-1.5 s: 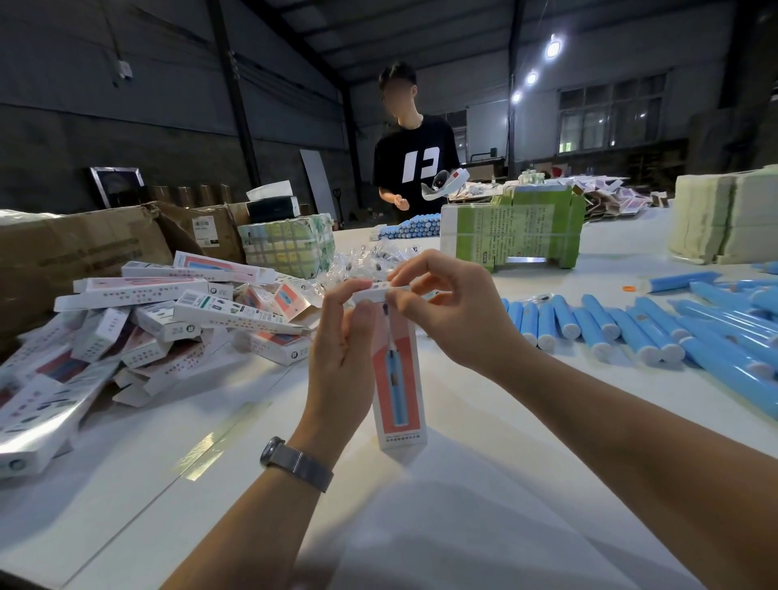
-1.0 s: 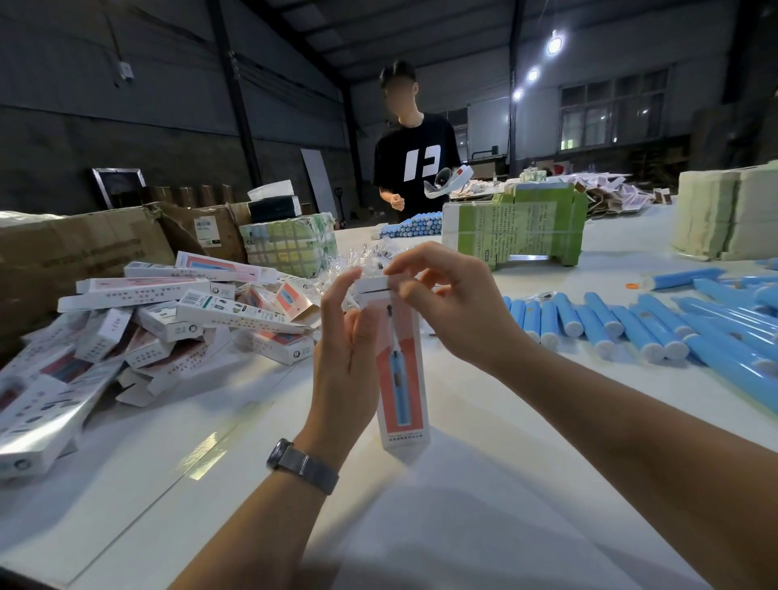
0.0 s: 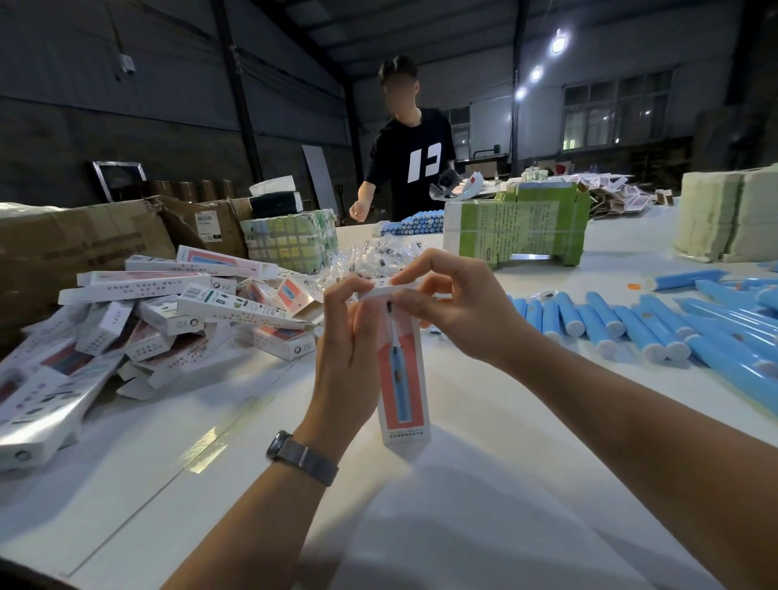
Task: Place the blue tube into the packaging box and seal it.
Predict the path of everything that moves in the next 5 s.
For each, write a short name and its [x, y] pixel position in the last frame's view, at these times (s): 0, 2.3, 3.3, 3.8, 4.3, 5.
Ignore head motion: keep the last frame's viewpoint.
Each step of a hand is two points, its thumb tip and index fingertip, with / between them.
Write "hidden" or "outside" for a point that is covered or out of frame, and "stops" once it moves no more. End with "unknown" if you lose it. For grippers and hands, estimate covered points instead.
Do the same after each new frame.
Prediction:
white and pink toothbrush box: [400, 367] outside hidden hidden hidden hidden
white and pink toothbrush box: [241, 309] hidden [202, 310] [382, 308] [423, 324] [467, 353]
left hand: [366, 297]/[378, 290] [411, 367]/[424, 364] [273, 319]/[260, 281] [374, 285]/[373, 290] [420, 302]/[418, 289] [492, 377]/[456, 300]
right hand: [391, 296]/[395, 286] [454, 312]/[457, 329] [371, 338]/[363, 339] [399, 307]/[398, 301] [442, 299]/[442, 317] [551, 328]/[557, 327]

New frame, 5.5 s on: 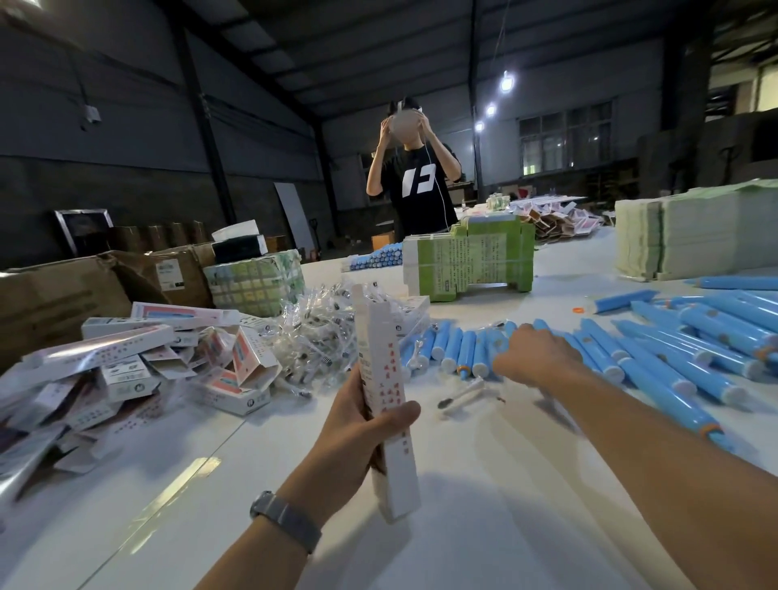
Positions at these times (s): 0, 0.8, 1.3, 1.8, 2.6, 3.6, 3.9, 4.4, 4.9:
blue toothbrush handle tube: [496, 344] [406, 252] [395, 282] hidden hidden hidden hidden hidden hidden
plastic-wrapped brush head: [462, 397] [462, 397] [462, 397] [462, 397] [393, 263] hidden hidden hidden hidden
left hand: [423, 422]/[406, 367] [394, 387]/[399, 359] [382, 367]/[415, 369] [373, 363]/[409, 366] [373, 377]/[408, 371] [365, 355]/[394, 355] [368, 359]/[347, 325] [360, 353]/[348, 312] [357, 357]/[354, 323]
right hand: [508, 360]/[520, 349] [384, 276]/[391, 250] [368, 309]/[392, 224] [422, 295]/[413, 295] [392, 237]/[403, 211] [369, 331]/[359, 310] [364, 334]/[378, 281] [379, 334]/[382, 302] [376, 334]/[374, 328]

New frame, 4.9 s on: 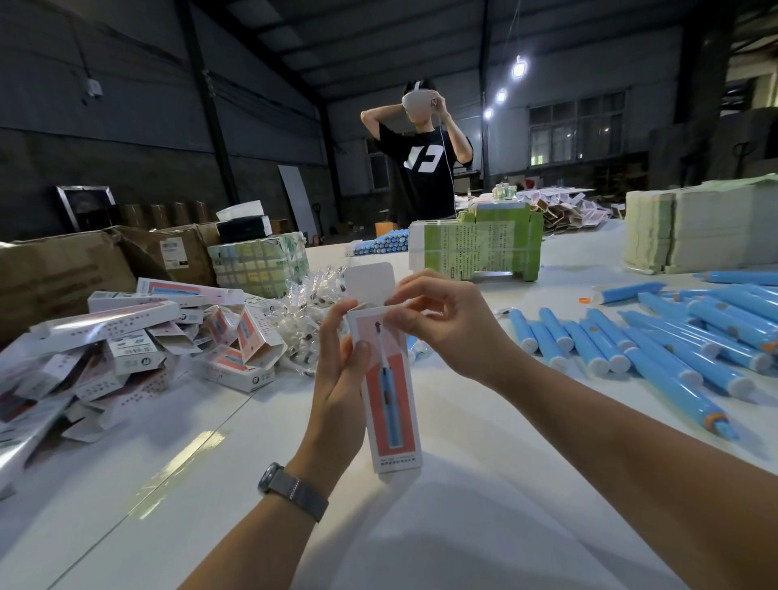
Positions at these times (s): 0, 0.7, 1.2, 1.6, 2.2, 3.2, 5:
left hand: [367, 334]/[365, 300] [370, 337]/[364, 304] [366, 336]/[363, 308] [351, 323]/[362, 319] [364, 330]/[364, 310] [363, 330]/[371, 307] unknown
right hand: [387, 312]/[385, 307] [384, 315]/[378, 305] [377, 314]/[372, 301] [366, 316]/[367, 312] [368, 306]/[367, 309] [372, 305]/[377, 312] unknown

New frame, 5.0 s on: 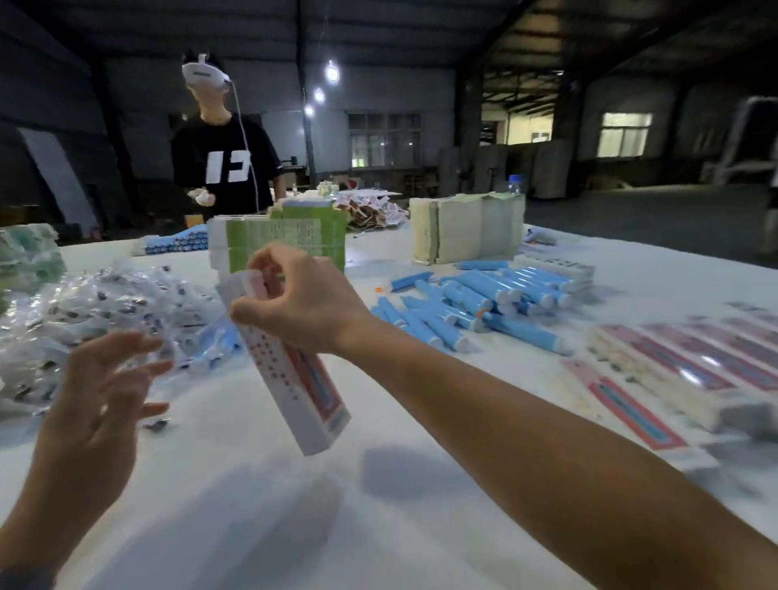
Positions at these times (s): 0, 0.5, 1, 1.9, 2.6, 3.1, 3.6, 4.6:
white and pink toothbrush box: outside outside outside outside outside [79, 356] [110, 374] [126, 380]
blue toothbrush handle tube: [336, 331] [336, 331] [336, 331] [336, 331] [336, 331] [336, 331] [336, 331] [167, 217]

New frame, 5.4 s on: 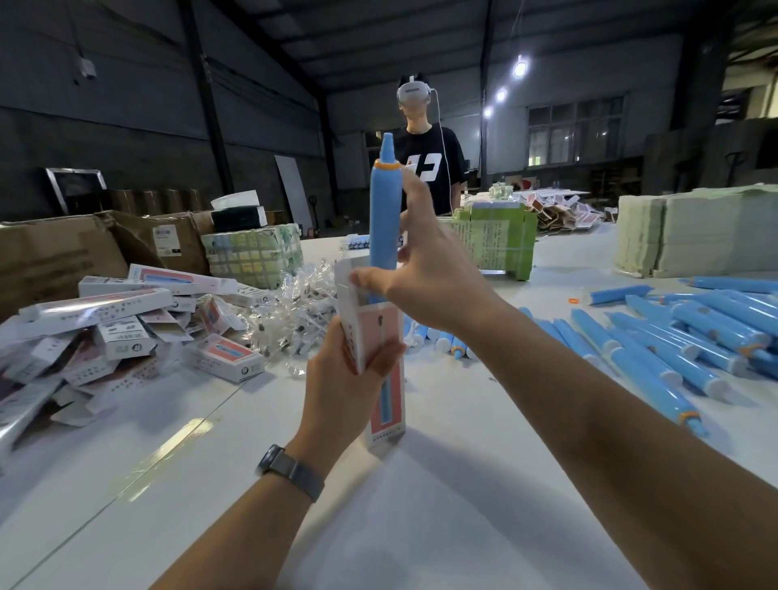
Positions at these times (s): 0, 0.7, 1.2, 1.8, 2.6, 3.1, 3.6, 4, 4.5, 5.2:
white and pink toothbrush box: [376, 355] [376, 355] [374, 356] [303, 329] [358, 347] [359, 347] [355, 348] [357, 354] [354, 358] [355, 367]
blue toothbrush handle tube: [385, 219] [382, 233] [376, 247] hidden hidden hidden hidden hidden hidden hidden
plastic-wrapped brush head: hidden hidden hidden [380, 387] [363, 232] [364, 257] hidden hidden hidden hidden
left hand: [393, 340]/[367, 335] [394, 339]/[371, 330] [394, 336]/[370, 331] [326, 319]/[292, 317] [382, 338]/[355, 325] [387, 335]/[358, 322] [383, 335]/[355, 319] [376, 339]/[356, 322] [362, 323]/[361, 297] [349, 321]/[338, 297]
right hand: [351, 268]/[388, 171] [368, 277]/[387, 158] [371, 280]/[371, 185] [366, 392]/[362, 383] [364, 260]/[369, 192] [376, 276]/[352, 220] [350, 294]/[356, 290] [358, 310]/[349, 281] [372, 311]/[374, 264] [369, 310]/[363, 291]

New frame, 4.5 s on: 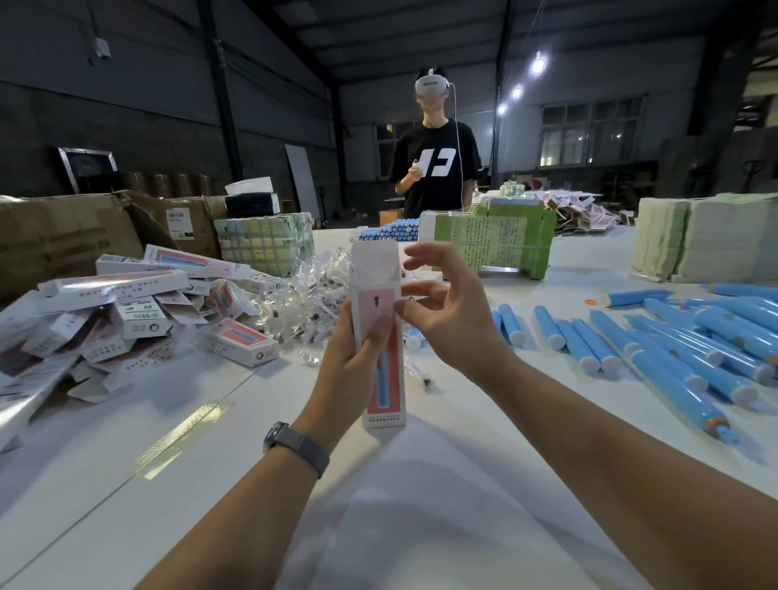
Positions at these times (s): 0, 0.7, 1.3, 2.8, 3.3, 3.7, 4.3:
left hand: [387, 313]/[385, 286] [376, 309]/[365, 285] [370, 304]/[365, 285] [366, 296]/[372, 283] [373, 299]/[372, 273] [371, 299]/[379, 279] [365, 302]/[372, 286]
right hand: [397, 301]/[404, 252] [395, 299]/[392, 279] [389, 294]/[402, 233] [379, 291]/[375, 286] [380, 278]/[380, 281] [381, 279]/[383, 285] [375, 297]/[379, 286]

